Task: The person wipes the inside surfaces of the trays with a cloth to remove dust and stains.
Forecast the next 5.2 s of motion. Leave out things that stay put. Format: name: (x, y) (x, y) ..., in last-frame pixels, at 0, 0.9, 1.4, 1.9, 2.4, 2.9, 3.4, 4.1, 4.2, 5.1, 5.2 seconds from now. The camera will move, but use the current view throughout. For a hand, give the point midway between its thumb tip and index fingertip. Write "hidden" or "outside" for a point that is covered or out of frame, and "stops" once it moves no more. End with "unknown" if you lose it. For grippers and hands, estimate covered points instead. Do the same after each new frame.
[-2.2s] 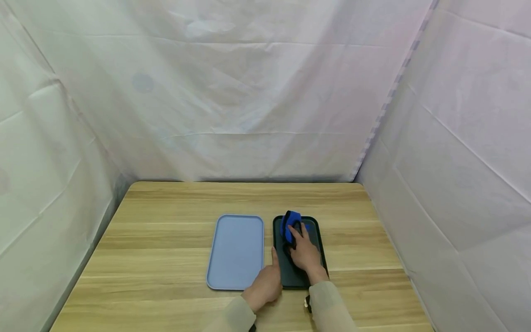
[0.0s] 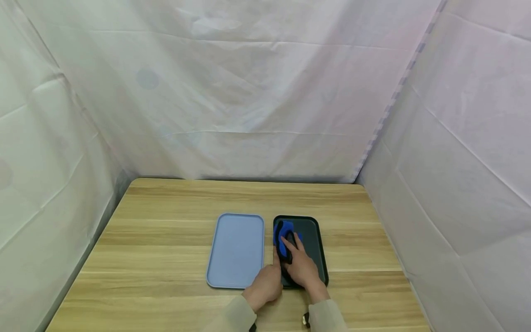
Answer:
blue cloth with black trim: (285, 240) (286, 246) (288, 252) (292, 256) (298, 257) (305, 257) (305, 253) (305, 243) (304, 242) (303, 233) (303, 233)
right hand: (282, 252) (281, 258) (286, 264) (292, 268) (298, 270) (306, 271) (308, 266) (308, 255) (308, 254) (307, 245) (307, 243)

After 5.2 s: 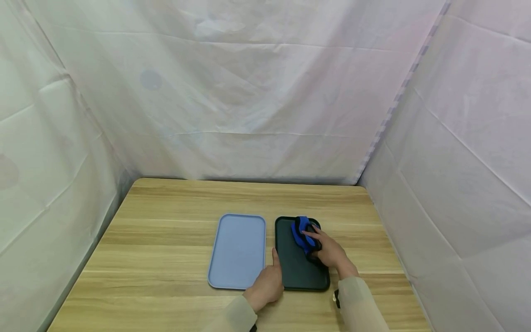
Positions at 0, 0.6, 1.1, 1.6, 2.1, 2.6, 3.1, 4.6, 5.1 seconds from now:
blue cloth with black trim: (304, 234) (304, 230) (303, 227) (299, 226) (293, 227) (288, 228) (286, 230) (287, 242) (287, 244)
right hand: (308, 245) (305, 239) (299, 236) (294, 236) (288, 237) (285, 238) (284, 242) (282, 253) (282, 257)

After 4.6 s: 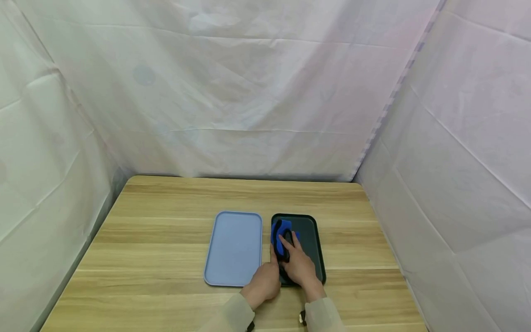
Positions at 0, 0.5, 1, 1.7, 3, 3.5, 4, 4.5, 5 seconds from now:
blue cloth with black trim: (283, 239) (283, 242) (284, 245) (288, 250) (300, 255) (301, 251) (302, 243) (302, 237) (302, 233)
right hand: (279, 251) (279, 254) (279, 257) (288, 263) (305, 267) (306, 262) (303, 254) (301, 248) (300, 244)

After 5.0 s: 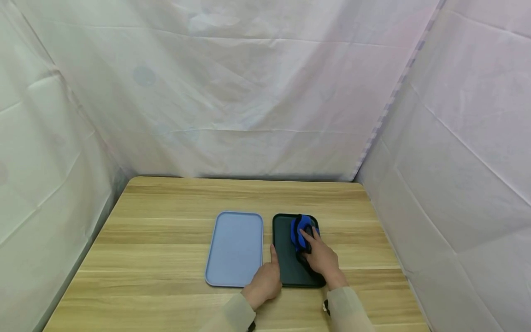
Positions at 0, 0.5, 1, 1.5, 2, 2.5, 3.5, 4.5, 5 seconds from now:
blue cloth with black trim: (303, 233) (303, 228) (301, 224) (298, 224) (292, 224) (287, 224) (285, 231) (286, 243) (287, 246)
right hand: (302, 244) (300, 238) (297, 234) (292, 232) (286, 232) (281, 233) (280, 241) (282, 254) (282, 256)

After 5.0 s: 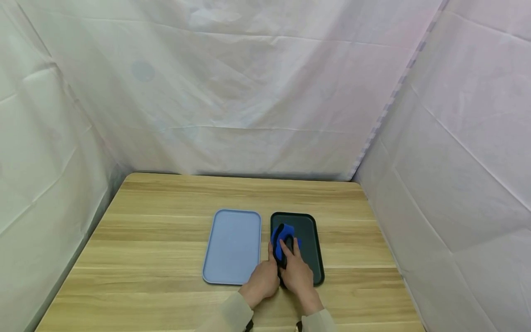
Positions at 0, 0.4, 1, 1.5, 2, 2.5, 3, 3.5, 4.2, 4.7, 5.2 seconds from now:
blue cloth with black trim: (285, 244) (284, 246) (287, 250) (292, 254) (299, 255) (303, 253) (302, 248) (301, 240) (301, 232) (301, 229) (302, 226)
right hand: (279, 255) (280, 259) (285, 263) (292, 266) (300, 267) (303, 266) (303, 259) (302, 252) (301, 242) (301, 239) (303, 235)

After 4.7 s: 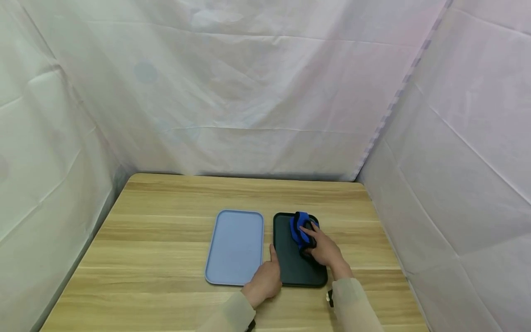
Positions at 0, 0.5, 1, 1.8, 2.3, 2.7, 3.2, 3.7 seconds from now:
blue cloth with black trim: (304, 230) (305, 227) (307, 224) (324, 220) (334, 223) stops
right hand: (303, 240) (306, 236) (308, 232) (325, 228) (336, 230) (335, 234) stops

